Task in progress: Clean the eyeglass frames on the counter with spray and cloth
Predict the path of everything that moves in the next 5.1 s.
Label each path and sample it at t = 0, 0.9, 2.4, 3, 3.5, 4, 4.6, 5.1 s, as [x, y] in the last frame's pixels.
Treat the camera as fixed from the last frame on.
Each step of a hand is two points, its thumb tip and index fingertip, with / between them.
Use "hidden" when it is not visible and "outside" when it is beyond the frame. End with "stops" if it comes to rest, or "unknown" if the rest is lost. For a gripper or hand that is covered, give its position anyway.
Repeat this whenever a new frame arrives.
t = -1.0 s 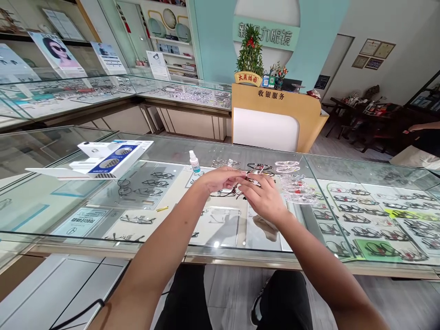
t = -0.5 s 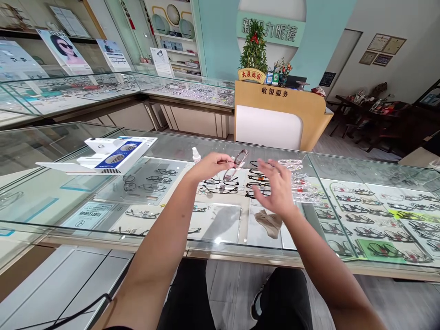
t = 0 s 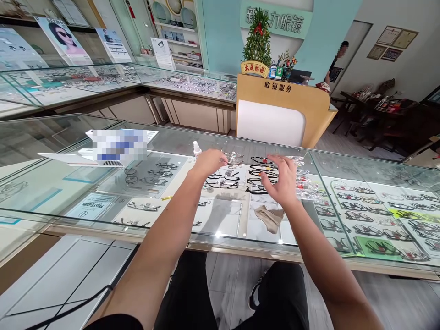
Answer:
dark thin-rimmed eyeglasses: [229, 163] [227, 167] [228, 167] [228, 168] [214, 164] stops
thin silver wire-frame eyeglasses: [229, 156] [229, 156] [229, 156] [229, 156] [235, 157] [243, 155] [265, 157] [265, 157]
left hand: [224, 163]/[226, 165] [221, 166]/[222, 167] [216, 175]/[221, 175] [217, 172]/[222, 172] [228, 162]/[228, 161] [233, 156]/[233, 156] [265, 165]/[260, 166] [264, 166]/[258, 168]
right hand: [263, 173]/[267, 158] [264, 171]/[266, 159] [264, 171]/[265, 162] [264, 171]/[264, 162] [271, 165]/[269, 166] [272, 164]/[269, 166] [265, 165]/[265, 168] [266, 164]/[266, 169]

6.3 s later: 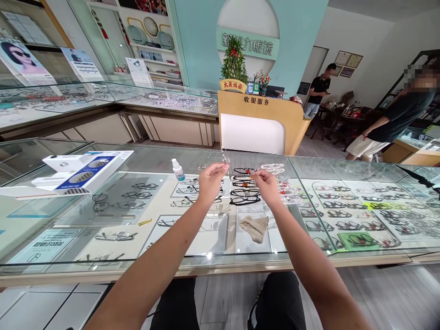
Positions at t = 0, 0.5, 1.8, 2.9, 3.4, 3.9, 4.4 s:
thin silver wire-frame eyeglasses: [225, 161] [236, 166] [241, 166] [244, 166] [250, 166] [255, 164] [251, 163]
small spray bottle with blue liquid: [178, 171] [178, 171] [178, 171] [178, 171] [178, 171] [176, 164] [207, 171]
left hand: [229, 165]/[228, 167] [235, 172]/[236, 173] [237, 174]/[237, 177] [243, 176]/[243, 177] [190, 161]/[173, 151] [189, 157]/[186, 160] [192, 148]/[210, 178]
right hand: [250, 172]/[251, 179] [241, 183]/[237, 170] [250, 177]/[253, 158] [239, 183]/[236, 176] [246, 178]/[242, 174] [252, 173]/[248, 174] [249, 174]/[243, 177]

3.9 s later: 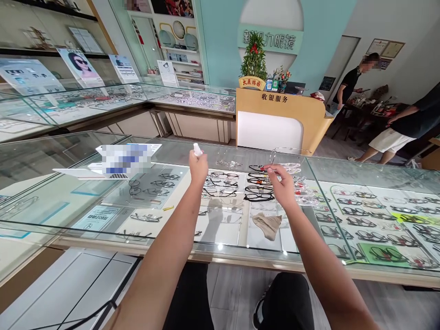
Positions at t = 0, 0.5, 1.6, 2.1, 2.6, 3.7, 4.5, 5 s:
thin silver wire-frame eyeglasses: [272, 160] [269, 159] [269, 159] [274, 158] [276, 157] [289, 155] [287, 154] [272, 160]
small spray bottle with blue liquid: [198, 157] [226, 164] [247, 176] [210, 154] [195, 161] stops
beige cleaning cloth: [267, 225] [267, 225] [267, 225] [267, 225] [267, 225] [270, 223] [252, 161] [256, 159]
left hand: [209, 150]/[206, 154] [214, 141]/[228, 172] [256, 169]/[251, 184] [216, 145]/[217, 156] [204, 160]/[200, 158] [264, 226]/[272, 221] [246, 147]/[252, 149] [256, 171]/[257, 153]
right hand: [269, 169]/[264, 170] [266, 170]/[260, 172] [269, 167]/[260, 172] [273, 165]/[264, 171] [276, 164]/[267, 168] [287, 158]/[278, 163] [286, 162]/[277, 168] [273, 167]/[266, 175]

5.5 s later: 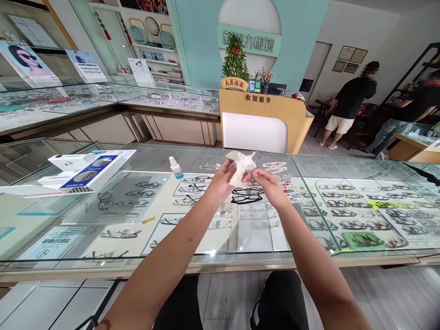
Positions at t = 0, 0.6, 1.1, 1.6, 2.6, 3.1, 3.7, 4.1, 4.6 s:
thin silver wire-frame eyeglasses: [248, 168] [247, 173] [247, 173] [246, 172] [266, 162] [260, 161] [257, 161] [257, 164] [255, 165]
beige cleaning cloth: [241, 167] [242, 175] [241, 174] [241, 173] [248, 181] [256, 186] [251, 183] [246, 181] [244, 180]
left hand: [240, 164]/[240, 160] [247, 169]/[245, 170] [246, 172]/[245, 174] [244, 169]/[243, 174] [246, 170]/[243, 179] [261, 185]/[258, 186] [252, 172]/[253, 177] [249, 167]/[251, 173] [246, 166]/[249, 176]
right hand: [252, 172]/[247, 181] [243, 181]/[240, 186] [250, 178]/[247, 188] [249, 180]/[246, 188] [268, 166]/[262, 175] [263, 169]/[256, 173] [258, 170]/[249, 167] [258, 172]/[251, 172] [260, 170]/[253, 173]

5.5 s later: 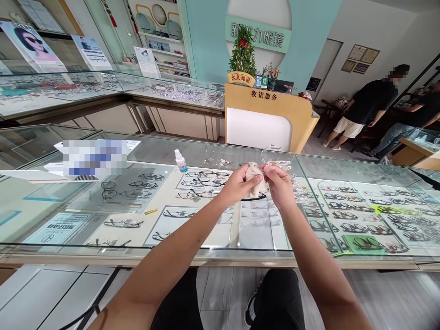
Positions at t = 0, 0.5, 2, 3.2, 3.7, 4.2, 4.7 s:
thin silver wire-frame eyeglasses: [267, 161] [267, 163] [288, 149] [262, 173] [258, 139] [267, 97] [267, 100]
beige cleaning cloth: [255, 179] [257, 179] [279, 224] [273, 225] stops
left hand: [265, 177]/[261, 173] [265, 176]/[261, 175] [286, 234]/[283, 229] [260, 178]/[256, 158] [246, 144]/[232, 126] [251, 110]/[227, 78] [255, 112]/[229, 81]
right hand: [264, 168]/[261, 170] [266, 167]/[265, 170] [289, 156]/[285, 160] [274, 170]/[269, 176] [267, 159]/[288, 134] [284, 119]/[303, 99] [281, 121]/[302, 107]

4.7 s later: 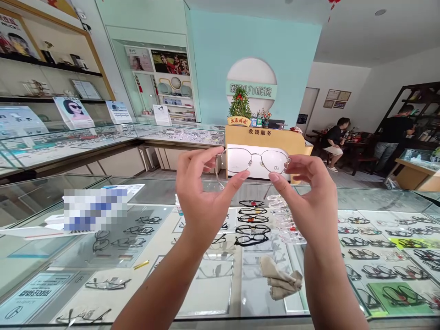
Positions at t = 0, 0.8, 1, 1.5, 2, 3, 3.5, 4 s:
left hand: [247, 170]/[225, 150] [241, 164]/[223, 151] [241, 164]/[224, 151] [243, 166]/[228, 154] [246, 170]/[220, 156] [253, 177]/[222, 158] [246, 167]/[225, 155] [248, 170]/[222, 153]
right hand: [270, 174]/[287, 160] [273, 173]/[288, 162] [274, 173]/[288, 162] [277, 174]/[292, 162] [277, 173]/[285, 156] [276, 173]/[282, 157] [280, 172]/[288, 156] [279, 173]/[286, 157]

